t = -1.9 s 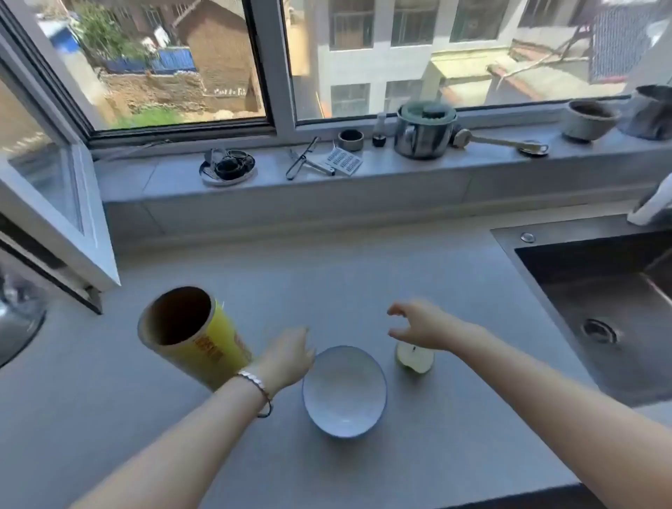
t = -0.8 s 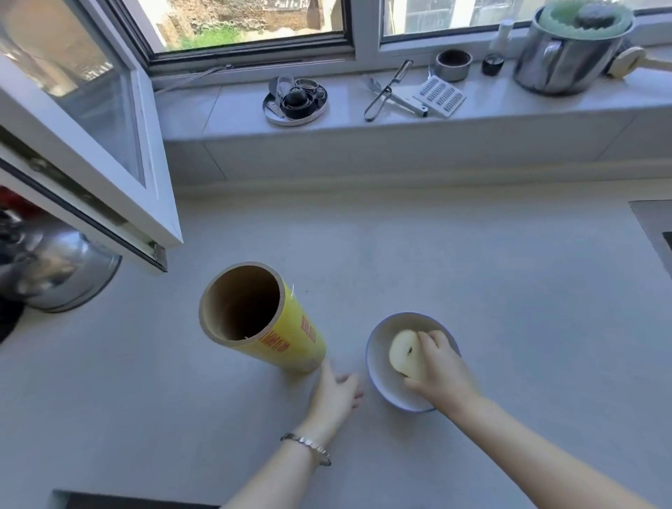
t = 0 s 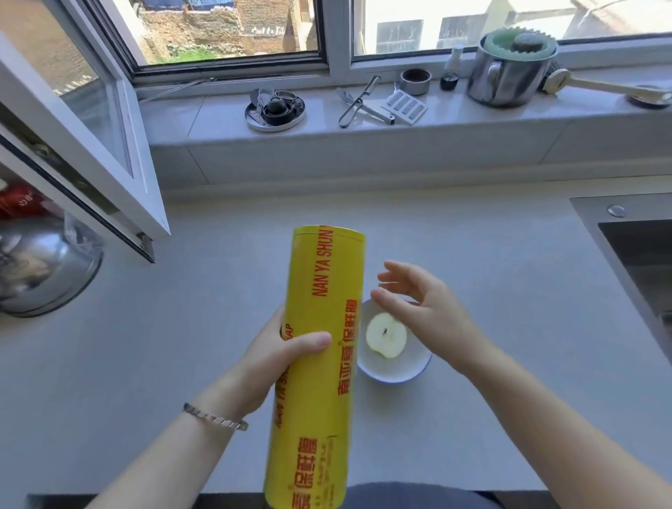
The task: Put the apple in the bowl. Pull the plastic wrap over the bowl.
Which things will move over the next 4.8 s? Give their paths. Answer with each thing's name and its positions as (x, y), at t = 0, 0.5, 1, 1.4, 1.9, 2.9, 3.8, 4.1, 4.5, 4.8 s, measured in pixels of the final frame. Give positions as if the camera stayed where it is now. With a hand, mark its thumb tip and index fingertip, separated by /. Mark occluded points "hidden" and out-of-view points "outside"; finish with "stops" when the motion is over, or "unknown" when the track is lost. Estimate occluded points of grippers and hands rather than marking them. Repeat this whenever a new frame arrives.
yellow plastic wrap roll: (317, 365) (345, 397) (354, 407) (354, 411) (341, 411) (341, 412) (333, 352) (326, 339) (353, 327) (392, 326)
clear plastic wrap sheet: hidden hidden hidden hidden hidden (385, 350) (369, 322) (366, 321) (396, 321) (435, 336)
left hand: (337, 348)/(332, 302) (376, 391)/(356, 334) (383, 394)/(354, 350) (382, 396)/(355, 352) (361, 389)/(340, 356) (366, 393)/(338, 368) (352, 331)/(319, 318) (347, 319)/(311, 303) (362, 321)/(344, 314) (413, 335)/(367, 278)
right hand: (371, 290)/(375, 261) (415, 306)/(415, 315) (378, 341)/(392, 342) (385, 340)/(395, 359) (359, 394)/(376, 392) (369, 383)/(378, 399) (370, 372)/(385, 402) (365, 379)/(392, 404) (399, 357)/(399, 389) (438, 348)/(437, 402)

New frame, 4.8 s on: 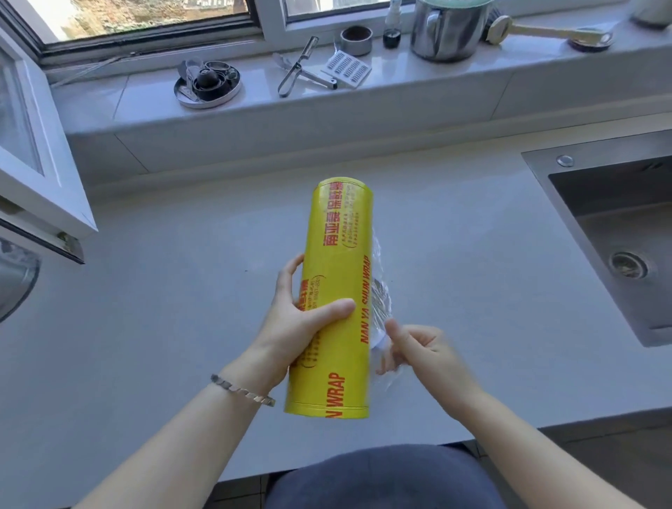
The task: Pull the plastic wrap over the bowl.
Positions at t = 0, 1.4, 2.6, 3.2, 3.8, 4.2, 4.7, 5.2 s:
yellow plastic wrap roll: (335, 299) (324, 273) (344, 303) (344, 312) (328, 314) (311, 316) (276, 332) (265, 359)
clear plastic wrap sheet: (380, 304) (339, 315) (352, 336) (358, 344) (350, 344) (344, 345) (333, 334) (348, 338)
left hand: (355, 306)/(311, 253) (341, 299)/(327, 225) (363, 312)/(339, 273) (366, 316)/(328, 279) (350, 310)/(297, 276) (339, 311)/(293, 284) (300, 316)/(253, 295) (293, 334)/(230, 315)
right hand: (382, 316)/(386, 369) (361, 268)/(354, 278) (391, 300)/(387, 293) (403, 305)/(399, 312) (370, 313)/(353, 301) (373, 315)/(364, 323) (373, 312)/(364, 314) (395, 310)/(384, 310)

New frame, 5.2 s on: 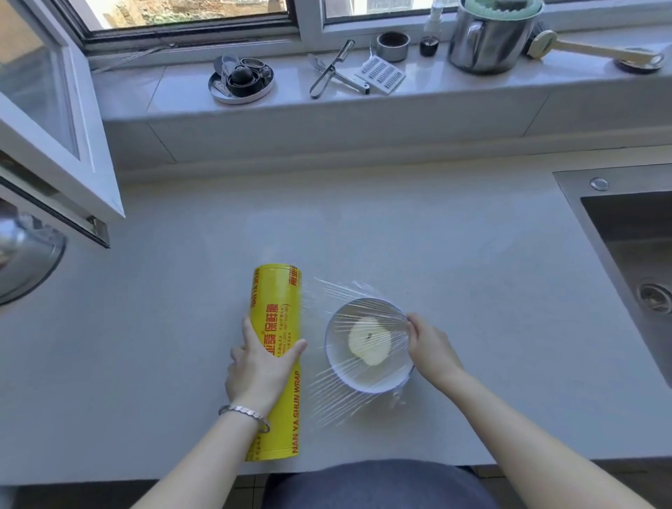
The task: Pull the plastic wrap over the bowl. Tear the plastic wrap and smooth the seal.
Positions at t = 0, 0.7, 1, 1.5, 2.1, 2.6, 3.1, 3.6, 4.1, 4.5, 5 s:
yellow plastic wrap roll: (274, 360) (293, 367) (292, 369) (292, 371) (288, 365) (283, 372) stops
clear plastic wrap sheet: (359, 347) (373, 355) (370, 354) (373, 351) (368, 354) (362, 357) (362, 360) (363, 360) stops
left hand: (304, 338)/(244, 312) (317, 328)/(268, 294) (316, 283)/(319, 268) (313, 278)/(313, 278) (309, 283)/(308, 266) (308, 291)/(256, 286) (303, 293)/(256, 286) stops
right hand: (410, 323)/(398, 321) (330, 281)/(337, 264) (317, 285)/(323, 302) (319, 275)/(327, 290) (326, 286)/(316, 292) (289, 314)/(314, 324) (309, 310)/(316, 320) (298, 332)/(310, 343) (315, 330)/(317, 344) (315, 339)/(304, 346) (291, 356)/(309, 365)

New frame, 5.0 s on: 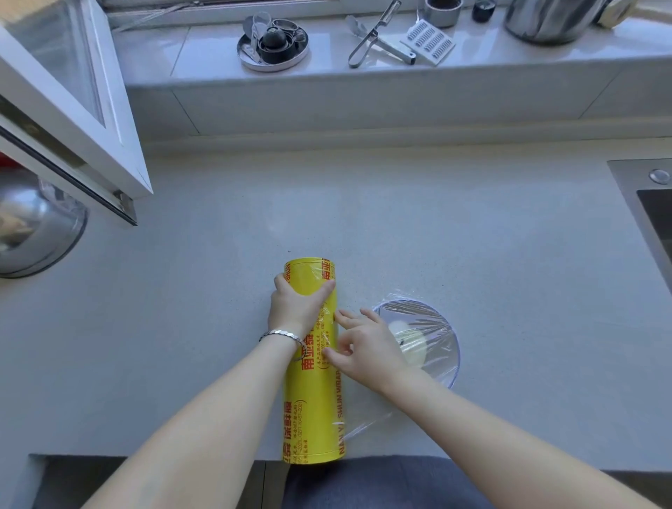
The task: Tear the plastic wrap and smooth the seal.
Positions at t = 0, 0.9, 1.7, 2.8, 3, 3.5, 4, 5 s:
yellow plastic wrap roll: (312, 360) (312, 360) (311, 362) (311, 360) (309, 360) (309, 360) (306, 359) (305, 315)
clear plastic wrap sheet: (405, 355) (409, 355) (410, 362) (408, 363) (408, 362) (406, 369) (405, 369) (415, 375)
left hand: (332, 280)/(284, 274) (335, 281)/(287, 276) (325, 332)/(286, 309) (321, 334)/(283, 312) (321, 334)/(283, 311) (318, 333)/(282, 311) (317, 333)/(282, 313) (291, 253)/(288, 276)
right hand: (324, 347)/(341, 357) (351, 354)/(344, 363) (352, 370)/(345, 379) (328, 391)/(339, 409) (344, 388)/(354, 409) (335, 425)/(334, 410) (351, 411)/(365, 433) (291, 353)/(330, 275)

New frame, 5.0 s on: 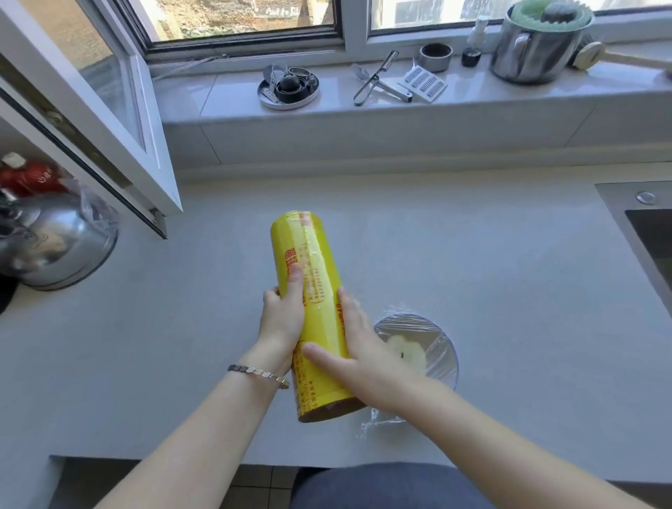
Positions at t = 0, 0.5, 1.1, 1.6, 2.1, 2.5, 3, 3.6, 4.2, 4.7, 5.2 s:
white bowl with blue rim: (412, 365) (412, 365) (412, 362) (415, 362) (399, 372) stops
yellow plastic wrap roll: (314, 314) (355, 325) (274, 242) (268, 251) stops
clear plastic wrap sheet: (412, 363) (412, 363) (411, 362) (412, 361) (402, 362) (402, 359) (401, 355) (400, 355) (394, 354) (398, 366) (405, 361)
left hand: (302, 259)/(299, 283) (375, 313)/(329, 270) (312, 264)/(252, 245) (303, 294)/(245, 273) (376, 325)/(363, 320) (364, 311)/(360, 316) (370, 321)/(372, 322) (355, 302)/(357, 313) (335, 306)/(344, 313) (348, 329)/(336, 325) (425, 418)/(390, 310)
right hand: (302, 342)/(337, 278) (354, 209)/(342, 238) (435, 326)/(424, 321) (456, 347)/(445, 334) (431, 344)/(436, 314) (416, 324)/(419, 327) (428, 313)/(432, 321) (404, 312)/(411, 319) (403, 299)/(407, 309) (420, 310)/(418, 333) (429, 312)/(432, 322)

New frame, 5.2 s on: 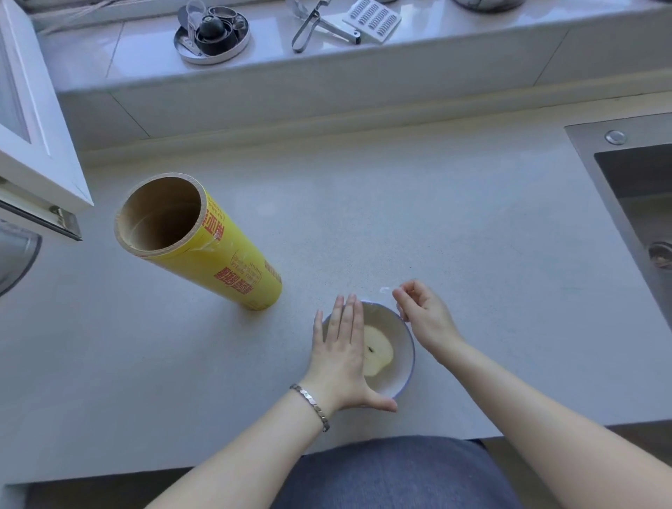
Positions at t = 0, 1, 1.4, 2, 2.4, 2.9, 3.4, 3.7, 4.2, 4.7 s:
apple half: (373, 351) (364, 332) (371, 335) (371, 335) (364, 328) (365, 325) (365, 325) (352, 336) (362, 330) (362, 330)
white bowl with blue rim: (365, 354) (361, 338) (362, 339) (362, 339) (357, 337) (359, 333) (359, 333) (354, 339) (357, 332) (357, 332)
clear plastic wrap sheet: (368, 349) (364, 335) (371, 334) (367, 333) (362, 334) (368, 331) (361, 331) (355, 336) (362, 332) (361, 329)
left hand: (395, 398)/(351, 292) (410, 378)/(345, 290) (396, 383)/(355, 283) (414, 373)/(341, 284) (384, 386)/(354, 279) (384, 386)/(356, 280) (402, 370)/(334, 284) (388, 382)/(334, 286) (377, 387)/(354, 282) (399, 369)/(343, 280)
right hand: (394, 289)/(396, 300) (397, 313)/(396, 322) (423, 291)/(424, 302) (416, 290)/(418, 312) (396, 313)/(400, 326) (420, 305)/(422, 319) (411, 293)/(405, 316) (397, 322)/(394, 330) (419, 299)/(412, 306) (414, 284)/(407, 301)

